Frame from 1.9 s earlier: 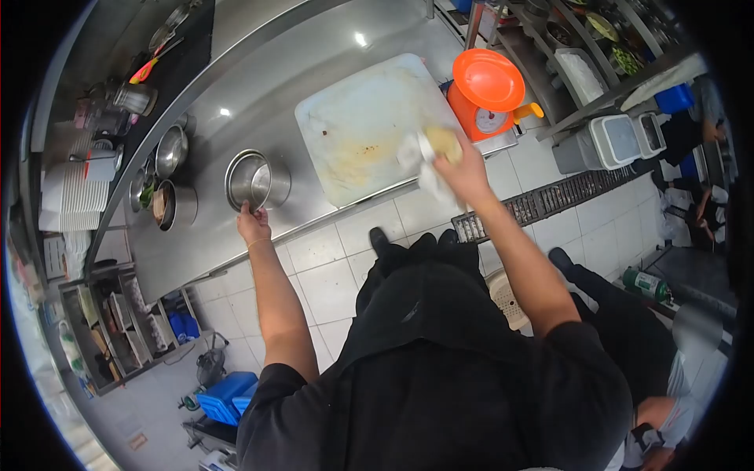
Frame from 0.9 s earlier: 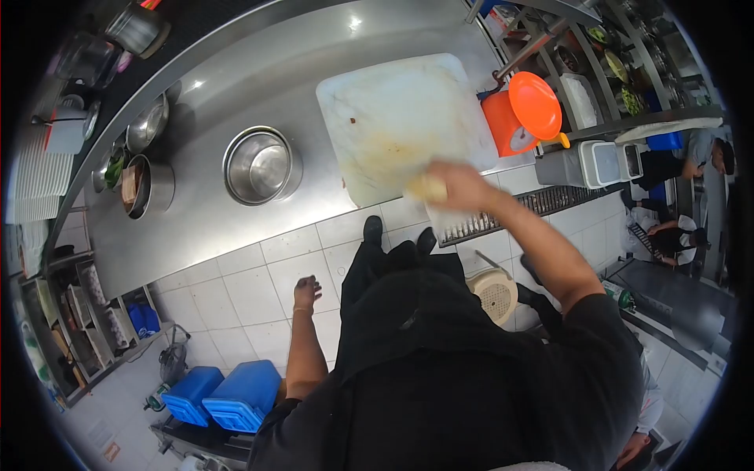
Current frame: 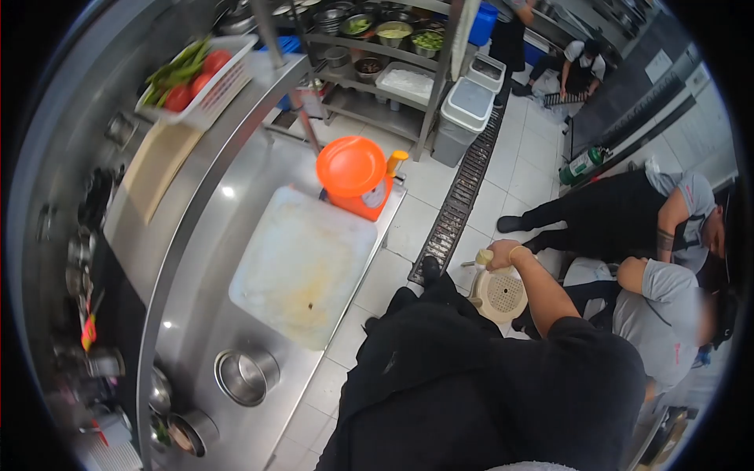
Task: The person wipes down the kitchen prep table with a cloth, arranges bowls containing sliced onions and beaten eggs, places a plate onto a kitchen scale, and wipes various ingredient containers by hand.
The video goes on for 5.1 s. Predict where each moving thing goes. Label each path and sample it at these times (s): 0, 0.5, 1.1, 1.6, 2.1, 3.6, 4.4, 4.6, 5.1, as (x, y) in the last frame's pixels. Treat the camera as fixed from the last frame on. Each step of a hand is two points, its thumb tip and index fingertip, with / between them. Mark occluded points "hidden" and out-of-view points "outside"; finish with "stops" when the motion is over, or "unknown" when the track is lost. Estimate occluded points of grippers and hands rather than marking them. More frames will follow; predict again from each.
yellow cloth: (484, 257) (502, 199) (474, 129) (450, 76) (390, 51) (301, 8) (285, 10) (290, 10) (303, 11)
white cloth: (471, 273) (508, 217) (464, 135) (441, 82) (381, 54) (295, 6) (285, 5) (289, 5) (300, 7)
left hand: (348, 361)/(354, 364) (437, 212)/(434, 219) (456, 107)/(455, 112) (399, 55)/(402, 60) (360, 18)/(360, 22) (297, 10)/(292, 9) (283, 10)/(279, 8) (286, 10)/(284, 8) (296, 10)/(295, 8)
right hand: (489, 272)/(487, 261) (505, 207)/(501, 203) (476, 135)/(471, 132) (450, 80)/(447, 80) (389, 52)/(385, 56) outside/(296, 9) (286, 1)/(300, 8) (289, 1)/(300, 7) (303, 1)/(306, 8)

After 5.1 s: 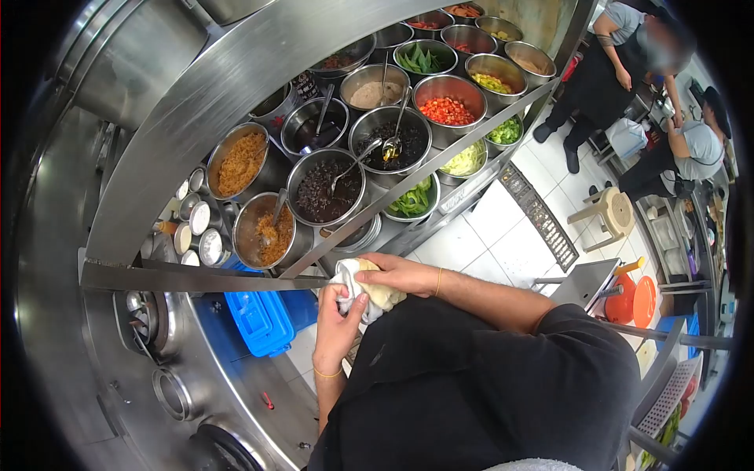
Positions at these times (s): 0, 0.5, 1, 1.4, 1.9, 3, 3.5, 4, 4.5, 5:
yellow cloth: (381, 286) (396, 278) (410, 255) (412, 249) (334, 314) (302, 355) (306, 340) (304, 336) (324, 315) (328, 337)
white cloth: (352, 286) (370, 282) (386, 257) (386, 254) (304, 301) (270, 346) (278, 323) (275, 318) (300, 290) (331, 304)
red sauce bottle: (305, 85) (305, 85) (305, 85) (305, 85) hidden hidden hidden (311, 88) (373, 112) (464, 291)
left hand: (361, 298)/(346, 298) (373, 285)/(361, 289) (404, 300)/(392, 256) (407, 294)/(379, 241) (348, 332)/(309, 288) (307, 378)/(280, 332) (311, 365)/(285, 310) (306, 362)/(285, 304) (323, 342)/(315, 279) (314, 355)/(344, 311)
right hand: (358, 275)/(350, 269) (372, 260)/(362, 265) (389, 240)/(375, 236) (389, 232)/(374, 230) (393, 307)/(346, 254) (300, 29)/(299, 7) (329, 12)/outside (325, 79)/(326, 51) (401, 135)/(392, 68) (461, 324)/(483, 300)

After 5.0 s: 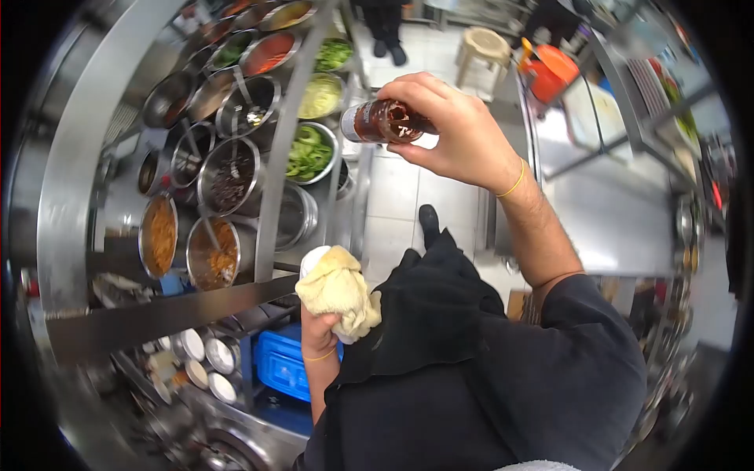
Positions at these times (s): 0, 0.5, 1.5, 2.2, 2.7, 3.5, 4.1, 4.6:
yellow cloth: (338, 291) (414, 263) (581, 223) (594, 207) stops
white cloth: (313, 261) (400, 313) (577, 214) stops
red sauce bottle: (382, 121) (529, 189) (621, 202) (625, 195) stops
left hand: (339, 314)/(332, 262) (413, 274)/(424, 241) (594, 220)/(577, 191) (490, 258)/(486, 259) (163, 301)/(177, 302) (134, 266)/(142, 262) (137, 263)/(144, 266) unknown
right hand: (406, 142)/(389, 95) (544, 217)/(558, 183) (627, 204)/(638, 190) (572, 233)/(580, 220) (406, 149)/(400, 128) (241, 110)/(226, 98) (162, 169)/(134, 158) unknown

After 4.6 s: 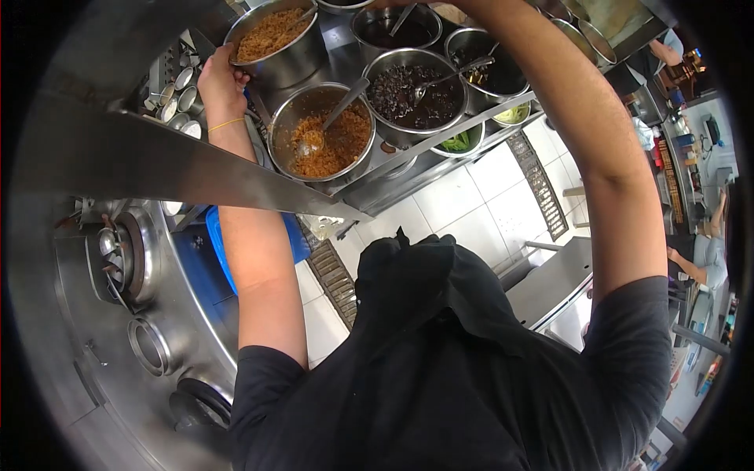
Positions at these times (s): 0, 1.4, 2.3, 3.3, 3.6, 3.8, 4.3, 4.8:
open tin can with spoon: hidden (428, 27) (547, 358) (551, 416) stops

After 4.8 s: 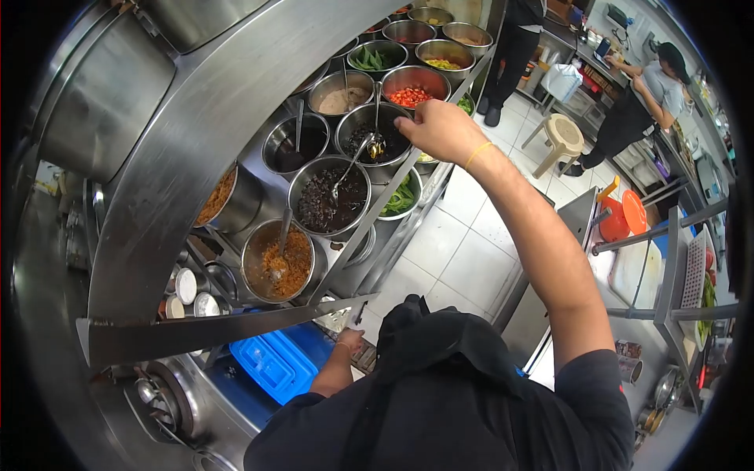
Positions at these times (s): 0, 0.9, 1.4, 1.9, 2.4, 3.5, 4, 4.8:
yellow cloth: (596, 353) (596, 353) (596, 353) (596, 353) (599, 352) (584, 342) (568, 346) (566, 406)
white cloth: (583, 349) (583, 349) (583, 349) (583, 349) (586, 348) (565, 342) (568, 338) (587, 331)
steel pot of black beans: (375, 138) (381, 121) (472, 121) (536, 337) (592, 394) (599, 372) stops
left hand: (364, 330)/(363, 335) (369, 318)/(367, 320) (367, 324)/(365, 327) (396, 316)/(397, 317) (580, 377)/(598, 364) (566, 365)/(573, 356) (559, 370)/(562, 342) (589, 391)/(593, 379)
right hand: (403, 124)/(426, 134) (416, 118)/(417, 127) (509, 130)/(502, 140) (548, 351)/(543, 356) (594, 407)/(588, 412) (577, 380)/(574, 377) (582, 337)/(583, 338) (589, 415)/(592, 402)

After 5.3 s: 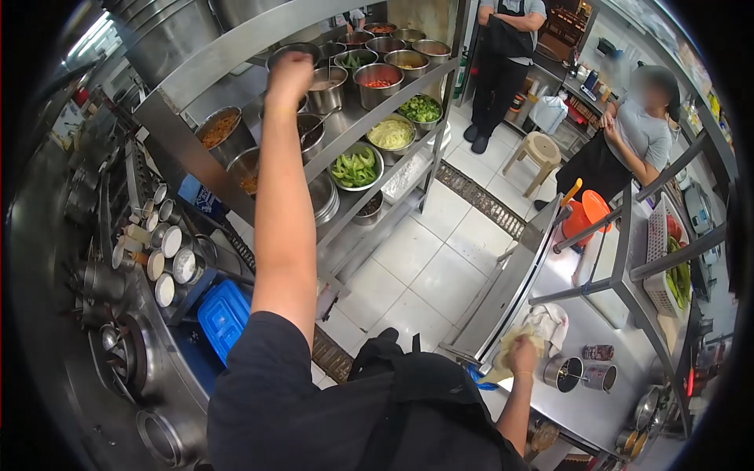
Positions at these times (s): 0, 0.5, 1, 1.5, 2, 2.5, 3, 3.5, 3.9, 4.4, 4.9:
yellow cloth: (512, 352) (526, 341) (524, 339) (524, 338) (524, 339) (519, 344) (546, 384) (597, 389) (558, 397) (589, 371) (553, 383)
shallow steel bowl with red bits: (295, 54) (295, 60) (321, 47) (355, 47) (353, 50) (353, 50) (353, 50) (353, 50) (353, 50) hidden hidden
steel pot of red chilies: hidden hidden hidden hidden (298, 71) (303, 47) (451, 109) (549, 323) (544, 340) (531, 304) (518, 342)
left hand: (308, 57)/(306, 56) (288, 63)/(285, 67) (318, 46)/(315, 50) (334, 47)/(332, 52) (284, 76)/(283, 84) (280, 49)/(285, 55) (413, 115)/(420, 120) (533, 334)/(535, 335) (524, 328)/(513, 322) (520, 322)/(524, 319) (509, 336)/(507, 334)
right hand: (519, 342)/(520, 341) (509, 342)/(510, 340) (510, 340)/(511, 338) (510, 340)/(511, 338) (510, 340)/(512, 338) (503, 349)/(524, 332) (570, 378)/(567, 368) (541, 381)/(579, 355) (605, 361)/(592, 325) (536, 372)/(562, 353) (566, 329)/(554, 321)

